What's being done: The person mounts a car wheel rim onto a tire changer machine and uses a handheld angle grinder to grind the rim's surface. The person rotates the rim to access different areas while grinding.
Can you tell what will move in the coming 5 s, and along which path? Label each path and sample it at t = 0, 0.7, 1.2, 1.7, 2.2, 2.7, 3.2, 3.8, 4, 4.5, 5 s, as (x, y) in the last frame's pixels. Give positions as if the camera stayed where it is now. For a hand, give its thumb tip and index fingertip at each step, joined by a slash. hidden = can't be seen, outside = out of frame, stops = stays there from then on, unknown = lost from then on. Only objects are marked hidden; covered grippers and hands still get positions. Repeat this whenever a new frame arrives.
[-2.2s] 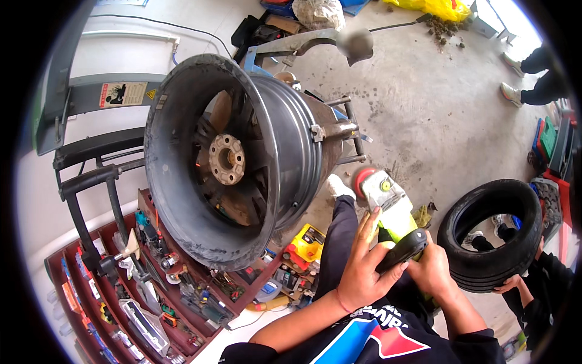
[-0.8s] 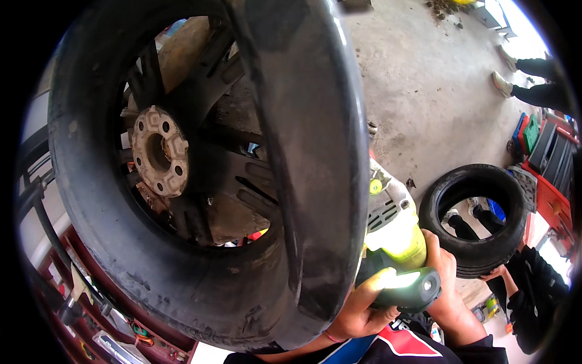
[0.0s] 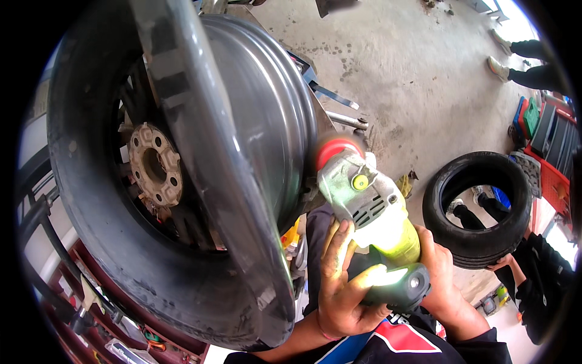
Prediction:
green cordless angle grinder: (389, 229) (392, 145) (419, 213) (434, 225) (475, 229) (452, 187) (397, 136) (385, 136) (425, 151) (444, 217) (439, 218)
black and red work light: (398, 287) (424, 187) (443, 254) (437, 267) (287, 329) (195, 330) (171, 325) (142, 308) (132, 297) (136, 308) (121, 288)
dark grey wheel rim: (182, 168) (182, 168) (182, 168) (182, 168) (182, 168) (150, 167) (159, 166) (165, 161) (167, 161) (164, 167) (163, 168)
left hand: (395, 305)/(381, 264) (428, 212)/(396, 162) (437, 267)/(424, 239) (438, 279)/(430, 253) (318, 334)/(296, 329) (197, 327)/(197, 320) (168, 324)/(176, 316) (141, 306)/(146, 299) (131, 295)/(136, 292) (130, 296)/(133, 293) (116, 279)/(123, 274)
right hand: (389, 267)/(410, 229) (406, 203)/(424, 162) (411, 254)/(430, 214) (433, 256)/(444, 231) (470, 253)/(478, 234) (451, 228)/(461, 199) (402, 179)/(418, 153) (393, 179)/(410, 149) (425, 190)/(440, 159) (444, 236)/(449, 231) (439, 250)/(449, 220)

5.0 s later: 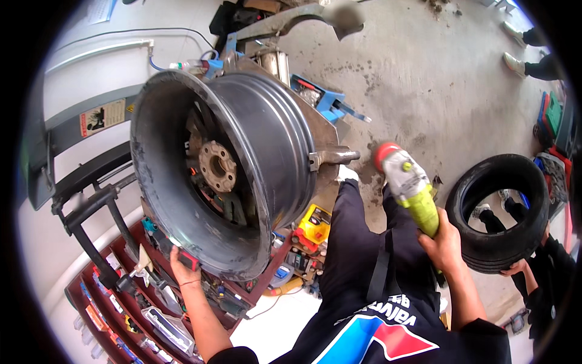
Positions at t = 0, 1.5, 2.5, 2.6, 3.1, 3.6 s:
green cordless angle grinder: (423, 209) (417, 172) (395, 193) (391, 179) (447, 183) (442, 194)
left hand: (175, 245)/(180, 243) (162, 246)/(165, 242) (164, 246)/(166, 243) (164, 246)/(167, 243) (165, 245)/(168, 243) (164, 247)/(164, 247)
right hand: (422, 237)/(433, 212) (391, 198)/(409, 174) (378, 216)/(393, 190) (375, 204)/(390, 177) (436, 201)/(445, 188) (441, 203)/(447, 191)

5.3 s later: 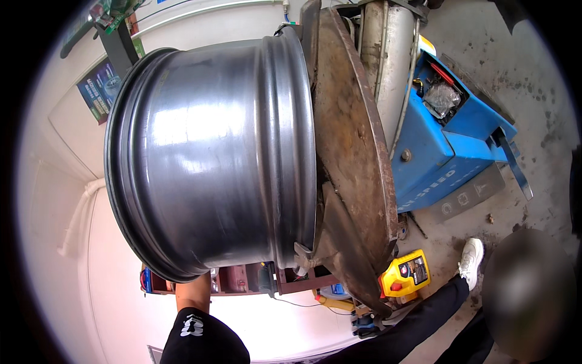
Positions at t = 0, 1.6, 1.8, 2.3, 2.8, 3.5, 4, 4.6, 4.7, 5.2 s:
black and red work light: hidden (238, 186) (239, 190) (238, 191) (234, 192) (236, 189) (236, 165) (237, 157) stops
dark grey wheel rim: (214, 155) (276, 141) (273, 146) (273, 147) (268, 148) (264, 153) (261, 157) (261, 165) (262, 165) (257, 161)
left hand: (196, 203)/(198, 202) (233, 179)/(239, 176) (235, 182)/(243, 180) (234, 182)/(242, 180) (230, 184)/(238, 182) (232, 180)/(239, 178) (232, 157)/(238, 155) (232, 149)/(238, 148) stops
right hand: (555, 288)/(556, 291) (155, 69)/(199, 28) (160, 65)/(203, 46) (177, 66)/(207, 42) (176, 57)/(205, 30) (170, 69)/(198, 46) (155, 144)/(179, 161) (155, 199)/(180, 229) (153, 198)/(178, 229) (144, 196)/(165, 233)

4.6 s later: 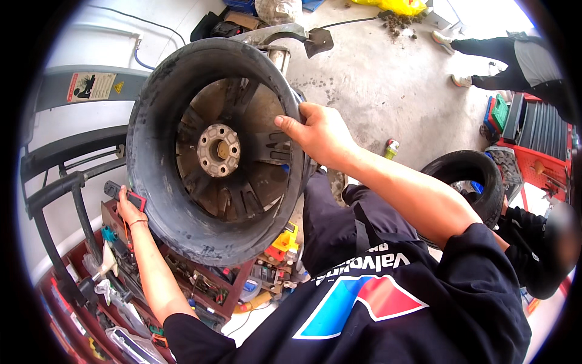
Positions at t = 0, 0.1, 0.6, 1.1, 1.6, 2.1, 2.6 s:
black and red work light: (125, 196) (126, 195) (122, 195) (121, 209) (185, 270) (327, 231) (311, 236)
left hand: (121, 186)/(123, 186) (121, 185)/(123, 185) (119, 185)/(121, 185) (118, 198)/(120, 199) (170, 256)/(177, 257) (337, 234)/(329, 228) (318, 242)/(307, 239)
right hand: (278, 123)/(301, 129) (279, 121)/(301, 128) (275, 120)/(301, 129) (290, 155)/(306, 154) (422, 189)/(422, 195) (385, 177)/(392, 181) (388, 172)/(390, 172)

